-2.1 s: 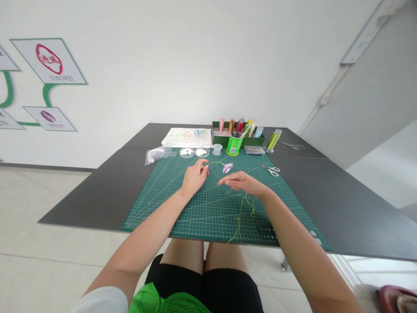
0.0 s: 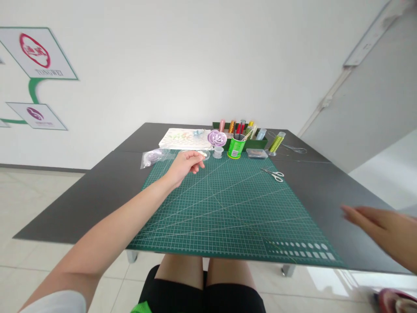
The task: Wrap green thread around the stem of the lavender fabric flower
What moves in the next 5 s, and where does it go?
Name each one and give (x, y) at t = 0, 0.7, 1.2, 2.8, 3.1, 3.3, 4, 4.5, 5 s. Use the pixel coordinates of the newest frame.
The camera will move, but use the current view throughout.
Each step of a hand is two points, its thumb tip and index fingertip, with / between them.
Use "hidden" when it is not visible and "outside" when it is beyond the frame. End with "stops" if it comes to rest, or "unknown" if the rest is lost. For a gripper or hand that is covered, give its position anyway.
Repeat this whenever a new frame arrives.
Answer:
lavender fabric flower with green stem: (217, 139) (217, 150) (221, 160) (219, 158) (234, 182) (241, 197) (202, 144) (215, 159) (236, 199)
left hand: (203, 159)/(204, 161) (208, 165)/(208, 171) (208, 168)/(207, 174) (209, 172)/(206, 176) (216, 187)/(212, 190) (219, 197)/(215, 199) (199, 159)/(196, 163) (199, 163)/(197, 168) (214, 189)/(212, 193)
right hand: (289, 185)/(287, 189) (205, 162)/(207, 167) (203, 164)/(204, 172) (212, 173)/(212, 180) (221, 163)/(215, 166) (220, 162)/(214, 164) (212, 176)/(209, 178) (207, 188)/(200, 192) (220, 163)/(212, 164)

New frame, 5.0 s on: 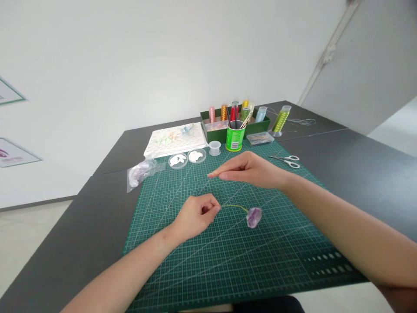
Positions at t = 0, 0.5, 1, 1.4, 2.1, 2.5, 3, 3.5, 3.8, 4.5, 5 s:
lavender fabric flower with green stem: (253, 217) (253, 205) (211, 163) (220, 173) (264, 226) (242, 191) (215, 167) (218, 174) (222, 177) (246, 196) (232, 185)
green thread: (213, 191) (239, 208) (262, 223) (266, 229) (256, 211) (261, 221) (265, 223) (264, 222) (257, 223) (248, 218) (249, 222)
left hand: (218, 207)/(217, 214) (214, 198)/(213, 206) (188, 175)/(188, 181) (195, 181)/(196, 188) (224, 211)/(222, 219) (208, 192)/(206, 200) (191, 178)/(191, 185) (191, 179)/(191, 186) (196, 182)/(196, 190) (209, 193)/(208, 201) (203, 183)/(201, 191)
right hand: (218, 178)/(207, 178) (214, 186)/(209, 187) (213, 197)/(208, 199) (216, 216)/(210, 220) (222, 171)/(208, 170) (223, 185)/(212, 187) (221, 205)/(206, 210) (218, 207)/(212, 209) (219, 211)/(206, 210) (214, 171)/(205, 183) (212, 199)/(204, 204)

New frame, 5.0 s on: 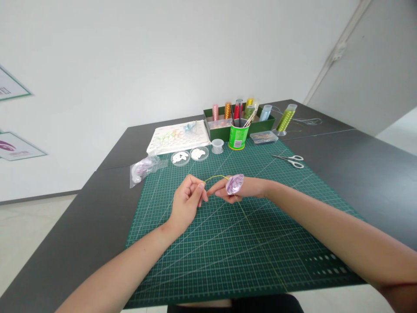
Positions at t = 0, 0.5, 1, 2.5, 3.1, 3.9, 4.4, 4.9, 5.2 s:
lavender fabric flower with green stem: (234, 184) (233, 184) (224, 175) (216, 169) (225, 175) (222, 173) (223, 176) (225, 179) (222, 175)
green thread: (250, 222) (245, 220) (241, 219) (235, 213) (247, 210) (241, 227) (236, 234) (234, 242) (232, 238)
left hand: (205, 182)/(202, 190) (209, 185)/(205, 192) (206, 182)/(202, 189) (196, 178)/(194, 183) (201, 181)/(199, 188) (196, 179)/(196, 186) (197, 179)/(197, 187) (197, 180)/(198, 187) (195, 177)/(195, 185)

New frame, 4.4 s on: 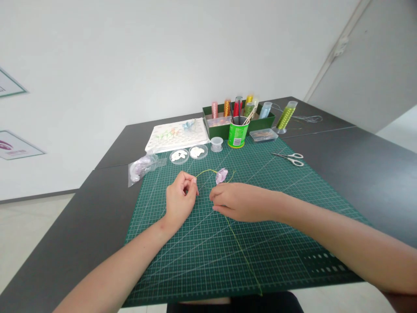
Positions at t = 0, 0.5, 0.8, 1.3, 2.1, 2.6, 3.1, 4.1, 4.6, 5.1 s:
lavender fabric flower with green stem: (222, 176) (224, 179) (221, 174) (232, 177) (222, 174) (218, 168) (218, 166) (220, 176) (224, 181) (204, 161)
green thread: (235, 236) (233, 243) (231, 241) (251, 214) (242, 228) (235, 241) (240, 238) (220, 229) (221, 238) (214, 224)
left hand: (195, 179)/(195, 187) (195, 180)/(195, 187) (193, 177)/(193, 185) (195, 188)/(200, 194) (190, 183)/(192, 189) (194, 180)/(192, 186) (199, 180)/(197, 185) (189, 183)/(190, 189) (191, 186)/(192, 193) (182, 173)/(181, 179)
right hand: (212, 208)/(215, 213) (213, 212)/(216, 216) (210, 208)/(217, 216) (237, 146)/(256, 161) (230, 204)/(245, 211) (215, 214)/(233, 218) (217, 204)/(247, 210) (227, 163)/(210, 157) (218, 159)/(209, 178) (220, 162)/(222, 177)

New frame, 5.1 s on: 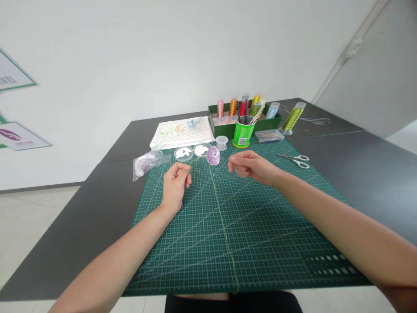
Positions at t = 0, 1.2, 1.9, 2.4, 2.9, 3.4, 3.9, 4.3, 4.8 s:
lavender fabric flower with green stem: (213, 156) (211, 164) (189, 158) (180, 150) (229, 179) (249, 194) (219, 171) (227, 177) (238, 185)
green thread: (222, 217) (211, 204) hidden hidden hidden hidden hidden hidden hidden
left hand: (190, 167)/(189, 173) (187, 171)/(183, 176) (168, 175)/(165, 177) (168, 173)/(164, 176) (198, 190)/(195, 195) (213, 197)/(208, 208) (203, 192)/(200, 196) (204, 194)/(200, 200) (210, 199)/(205, 208)
right hand: (229, 158)/(231, 172) (363, 114)/(374, 138) unknown

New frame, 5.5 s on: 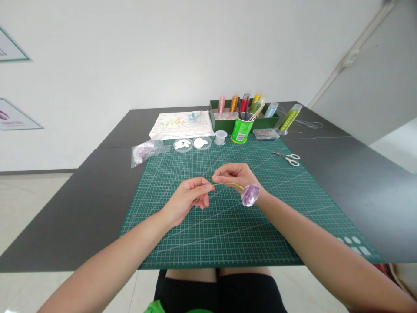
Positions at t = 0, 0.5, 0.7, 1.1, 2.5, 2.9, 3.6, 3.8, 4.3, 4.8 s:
lavender fabric flower with green stem: (250, 195) (249, 190) (251, 204) (227, 170) (261, 209) (227, 160) (253, 215) (258, 222) (236, 170) (223, 165)
green thread: hidden hidden hidden hidden hidden (203, 177) (216, 188) (217, 188) (210, 186) (204, 184)
left hand: (215, 185)/(211, 193) (215, 184)/(209, 192) (217, 190)/(211, 197) (202, 174)/(199, 182) (221, 198)/(219, 203) (199, 170)/(198, 174) (215, 199)/(217, 205) (221, 203)/(220, 211) (204, 177)/(203, 184) (197, 173)/(196, 180)
right hand: (212, 181)/(214, 181) (207, 180)/(213, 183) (209, 181)/(214, 184) (213, 182)/(211, 188) (214, 179)/(214, 182) (211, 183)/(208, 188) (218, 181)/(211, 180) (218, 178)/(212, 179) (211, 186)/(206, 187) (217, 197)/(208, 198)

